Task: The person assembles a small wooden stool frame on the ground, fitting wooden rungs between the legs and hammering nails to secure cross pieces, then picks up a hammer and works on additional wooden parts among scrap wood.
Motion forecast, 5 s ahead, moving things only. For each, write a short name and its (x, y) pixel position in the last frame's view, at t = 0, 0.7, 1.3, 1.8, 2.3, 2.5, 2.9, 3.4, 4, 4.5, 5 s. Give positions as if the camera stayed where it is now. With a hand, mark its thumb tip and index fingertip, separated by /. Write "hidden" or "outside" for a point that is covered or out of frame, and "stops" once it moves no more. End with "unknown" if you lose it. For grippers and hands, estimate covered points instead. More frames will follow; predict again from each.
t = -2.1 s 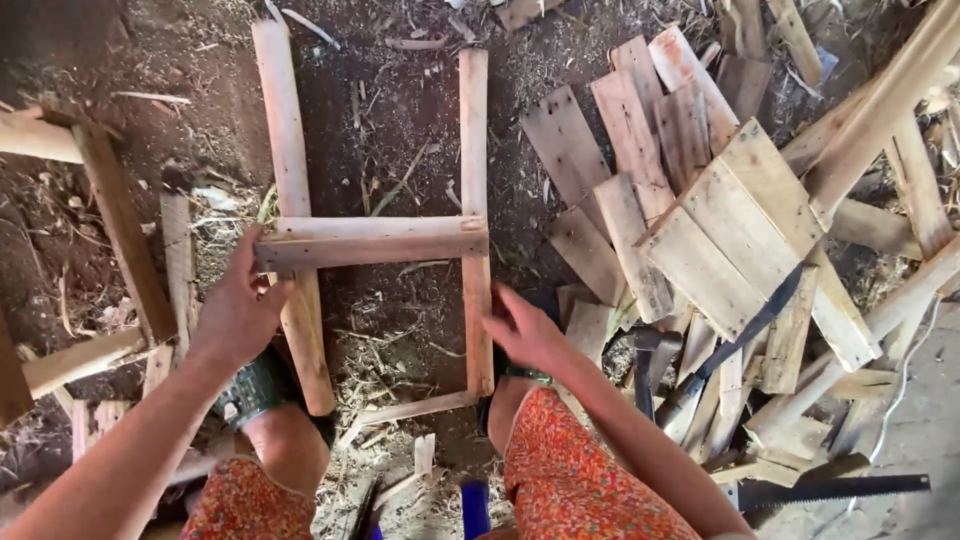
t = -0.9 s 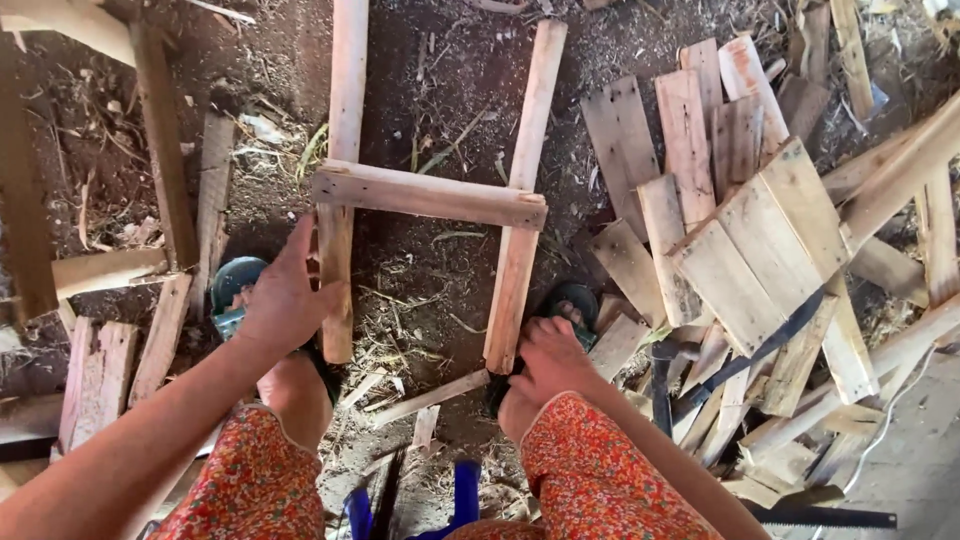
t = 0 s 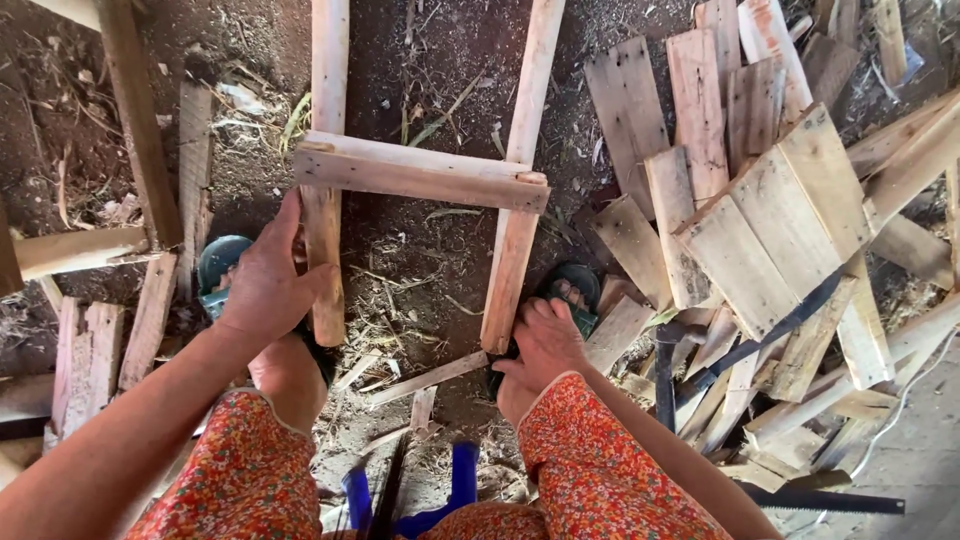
U-shaped wooden frame: (420, 177) (437, 180) (398, 190) (398, 190) (307, 167) (293, 164) (322, 170) (323, 169) (325, 170) (328, 166) (351, 177)
left hand: (333, 264)/(290, 187) (336, 261)/(301, 184) (355, 260)/(345, 177) (461, 246)/(511, 184) (492, 345)/(494, 366) (484, 353)/(479, 345) (484, 359)/(480, 359) (480, 355)/(477, 357) (474, 358)/(471, 354) (472, 361)/(467, 349) (337, 373)/(333, 361)
right hand: (498, 371)/(521, 332) (499, 360)/(517, 335) (501, 361)/(515, 342) (537, 342)/(539, 337) (556, 346)/(554, 339) (565, 335)/(562, 328) (539, 219)/(536, 191) (529, 210)/(517, 197) (523, 209)/(510, 196) (527, 212)/(512, 191) (540, 216)/(538, 171)

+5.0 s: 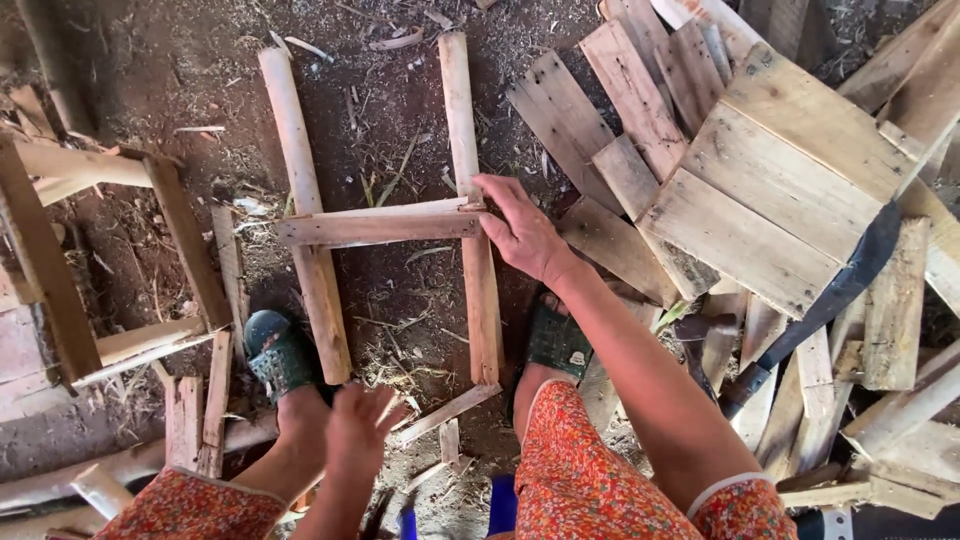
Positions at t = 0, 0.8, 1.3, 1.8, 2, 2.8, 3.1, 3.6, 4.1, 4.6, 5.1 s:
U-shaped wooden frame: (378, 229) (378, 222) (398, 211) (403, 221) (408, 220) (413, 218) (412, 217) (408, 214) (398, 209) (395, 211) (385, 213)
left hand: (356, 386)/(363, 381) (333, 372)/(343, 367) (332, 225)/(303, 161) (311, 254)/(296, 197) (317, 268)/(291, 211) (304, 265)/(294, 224) (314, 272)/(309, 239) (301, 253)/(295, 219) (322, 346)/(339, 346) (327, 333)/(339, 351) (314, 398)/(310, 401)
right hand: (485, 215)/(470, 177) (493, 222)/(483, 183) (509, 263)/(514, 216) (501, 253)/(499, 223) (496, 226)/(487, 200) (482, 233)/(490, 203) (468, 232)/(484, 211) (472, 229)/(487, 196) (507, 304)/(507, 275) (517, 308)/(515, 279) (516, 330)/(511, 311)

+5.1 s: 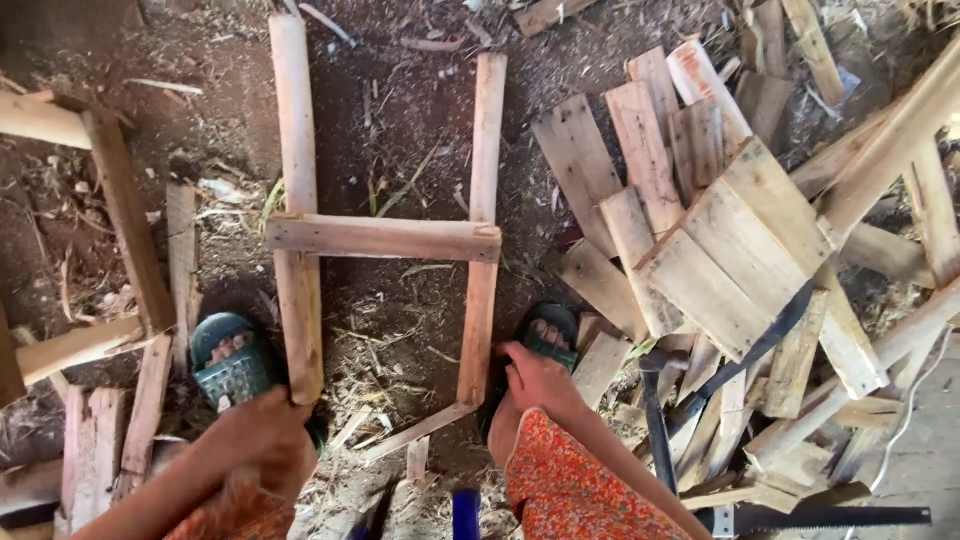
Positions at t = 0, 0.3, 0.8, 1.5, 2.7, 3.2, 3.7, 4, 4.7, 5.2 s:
U-shaped wooden frame: (382, 240) (382, 240) (374, 249) (411, 253) (820, 193) stops
wooden leg with nailed cross slat: (300, 202) (300, 202) (300, 202) (300, 202) (320, 216) (315, 223) (313, 224) (307, 222) (312, 231) (311, 235)
round wooden leg: (483, 210) (483, 210) (483, 210) (483, 210) (483, 210) (486, 226) (476, 225) (490, 228) (483, 235) (483, 235)
claw hammer: (657, 423) (657, 423) (657, 423) (657, 423) (657, 423) (657, 423) (657, 423) (657, 423) (692, 410) (582, 314)
left hand: (287, 441)/(282, 445) (418, 433)/(417, 421) (480, 397)/(485, 383) (410, 272)/(426, 233) (461, 266)/(477, 204) (444, 255)/(463, 223) (447, 259)/(466, 222) (444, 260)/(464, 218) (451, 260)/(459, 213) (457, 261)/(455, 212)
right hand: (512, 368)/(505, 348) (509, 357)/(504, 341) (505, 368)/(501, 349) (502, 349)/(498, 321) (799, 330)/(824, 300) (483, 283)/(504, 245) (470, 285)/(494, 246) (514, 307)/(523, 265) (682, 424)/(684, 416) (568, 346)/(581, 311)

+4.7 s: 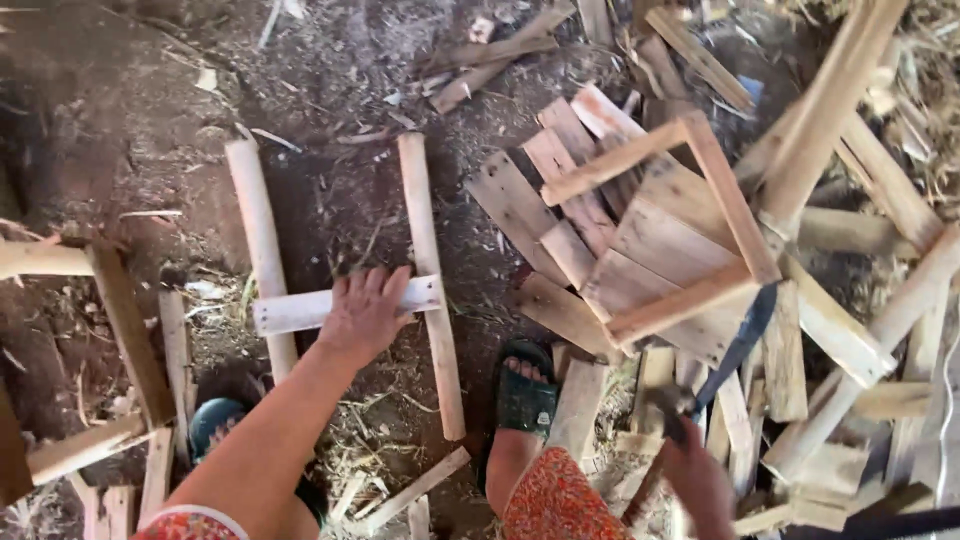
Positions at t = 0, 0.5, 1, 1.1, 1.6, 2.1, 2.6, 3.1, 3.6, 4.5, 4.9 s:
wooden leg with nailed cross slat: (274, 310) (272, 314) (285, 317) (282, 317) (278, 308) (275, 311) (273, 313) (302, 304) (301, 304) (290, 336) (273, 321)
round wooden leg: (430, 285) (430, 285) (430, 285) (430, 285) (430, 285) (430, 285) (430, 285) (386, 312) (414, 297) (448, 311) (443, 317)
claw hammer: (675, 424) (510, 341) (474, 321) (503, 332) (473, 308) (463, 322) (478, 343) (619, 361) (613, 365) (588, 399) (574, 418)
left hand: (403, 315)/(403, 272) (407, 314)/(398, 271) (403, 318)/(396, 278) (402, 317)/(394, 281) (395, 316)/(390, 283) (391, 319)/(390, 280) (389, 318)/(386, 279) (353, 359)/(363, 314) (371, 335)/(376, 310) (279, 398)/(256, 346) (338, 350)/(332, 301)
right hand: (670, 442)/(674, 433) (509, 376)/(517, 340) (468, 341)/(475, 301) (481, 355)/(495, 324) (466, 336)/(474, 295) (464, 354)/(466, 307) (475, 370)/(485, 333) (613, 377)/(642, 343) (609, 374)/(631, 342) (457, 345)/(477, 308) (429, 376)/(446, 341)

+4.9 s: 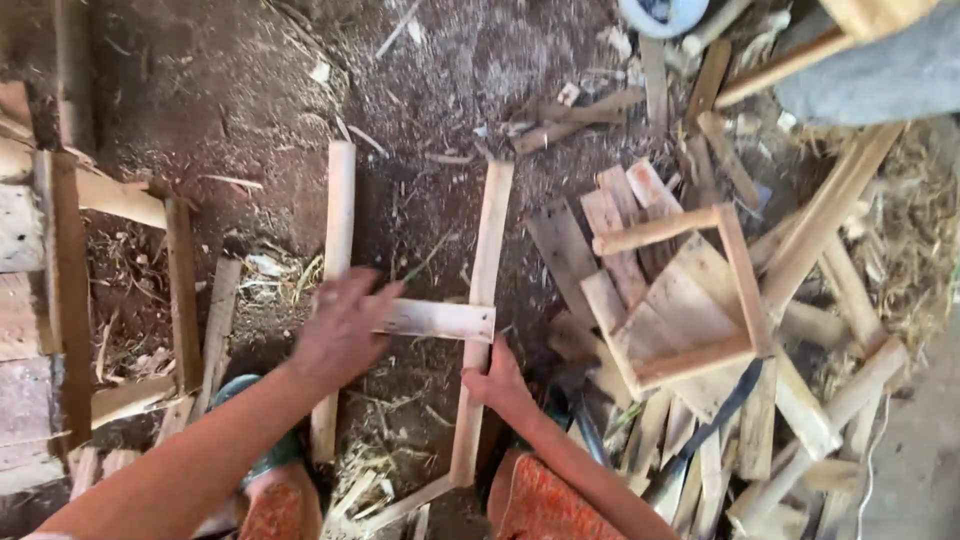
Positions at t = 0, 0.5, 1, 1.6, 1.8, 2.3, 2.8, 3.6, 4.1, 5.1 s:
wooden leg with nailed cross slat: (334, 294) (322, 328) (306, 342) (327, 321) (323, 327) (326, 341) (311, 334) (302, 337) (317, 275) (364, 243)
round wooden leg: (480, 322) (445, 305) (451, 317) (452, 294) (457, 307) (450, 308) (529, 272) (508, 278) stops
claw hammer: (590, 435) (590, 435) (590, 435) (590, 435) (590, 435) (590, 435) (590, 435) (571, 379) (582, 404) (575, 394)
left hand: (387, 334)/(395, 286) (399, 352)/(404, 328) (402, 356)/(410, 323) (404, 353)/(410, 327) (397, 358)/(414, 335) (400, 370)/(409, 352) (393, 361)/(399, 351) (383, 354)/(393, 326) (423, 339)/(432, 313) (443, 310)/(455, 297)
right hand: (462, 374)/(476, 345) (450, 381)/(469, 323) (454, 384)/(458, 327) (459, 377)/(477, 323) (460, 388)/(462, 325) (466, 391)/(472, 322) (518, 343)/(545, 302) (576, 375)/(584, 341) (574, 422)/(590, 403) (556, 410)/(576, 360)

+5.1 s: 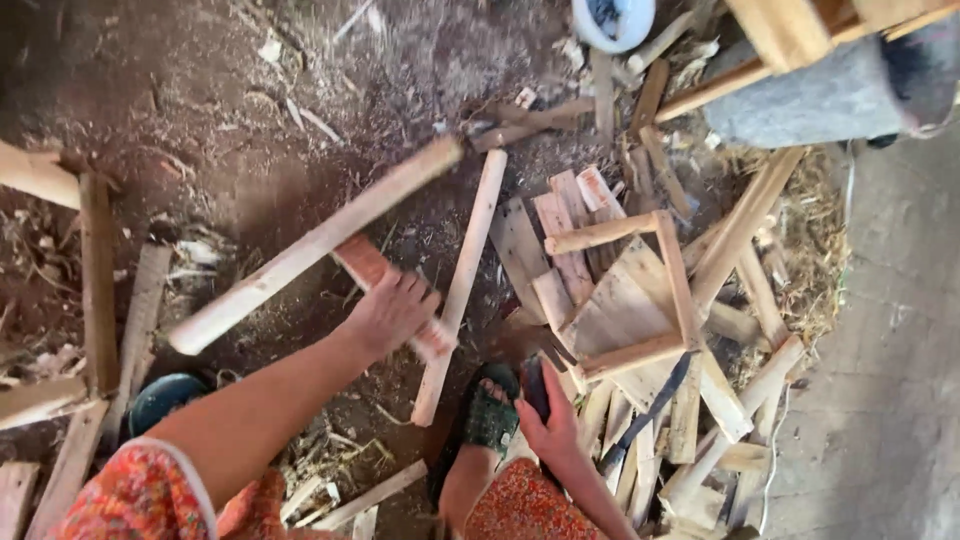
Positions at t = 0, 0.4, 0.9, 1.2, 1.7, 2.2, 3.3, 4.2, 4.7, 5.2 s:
wooden leg with nailed cross slat: (326, 240) (307, 243) (318, 239) (310, 243) (311, 230) (323, 235) (286, 318) (278, 318) (275, 319) (278, 327)
claw hammer: (538, 393) (523, 383) (494, 389) (517, 386) (540, 384) (582, 381) (463, 323) (484, 327) (495, 343) (529, 357)
left hand: (407, 312)/(419, 298) (387, 307)/(409, 284) (416, 299)/(411, 290) (405, 301)/(407, 287) (395, 305)/(407, 288) (321, 256)/(307, 224) (363, 310)/(382, 267) (368, 303)/(374, 268) (369, 303)/(377, 270) (382, 315)/(409, 283)
right hand: (521, 408)/(540, 359) (508, 396)/(516, 363) (494, 398)/(499, 361) (508, 391)/(505, 355) (524, 396)/(536, 361) (563, 396)/(584, 345) (456, 297)/(489, 267) (466, 329)/(501, 296) (471, 353)/(515, 323) (524, 304)/(553, 285)

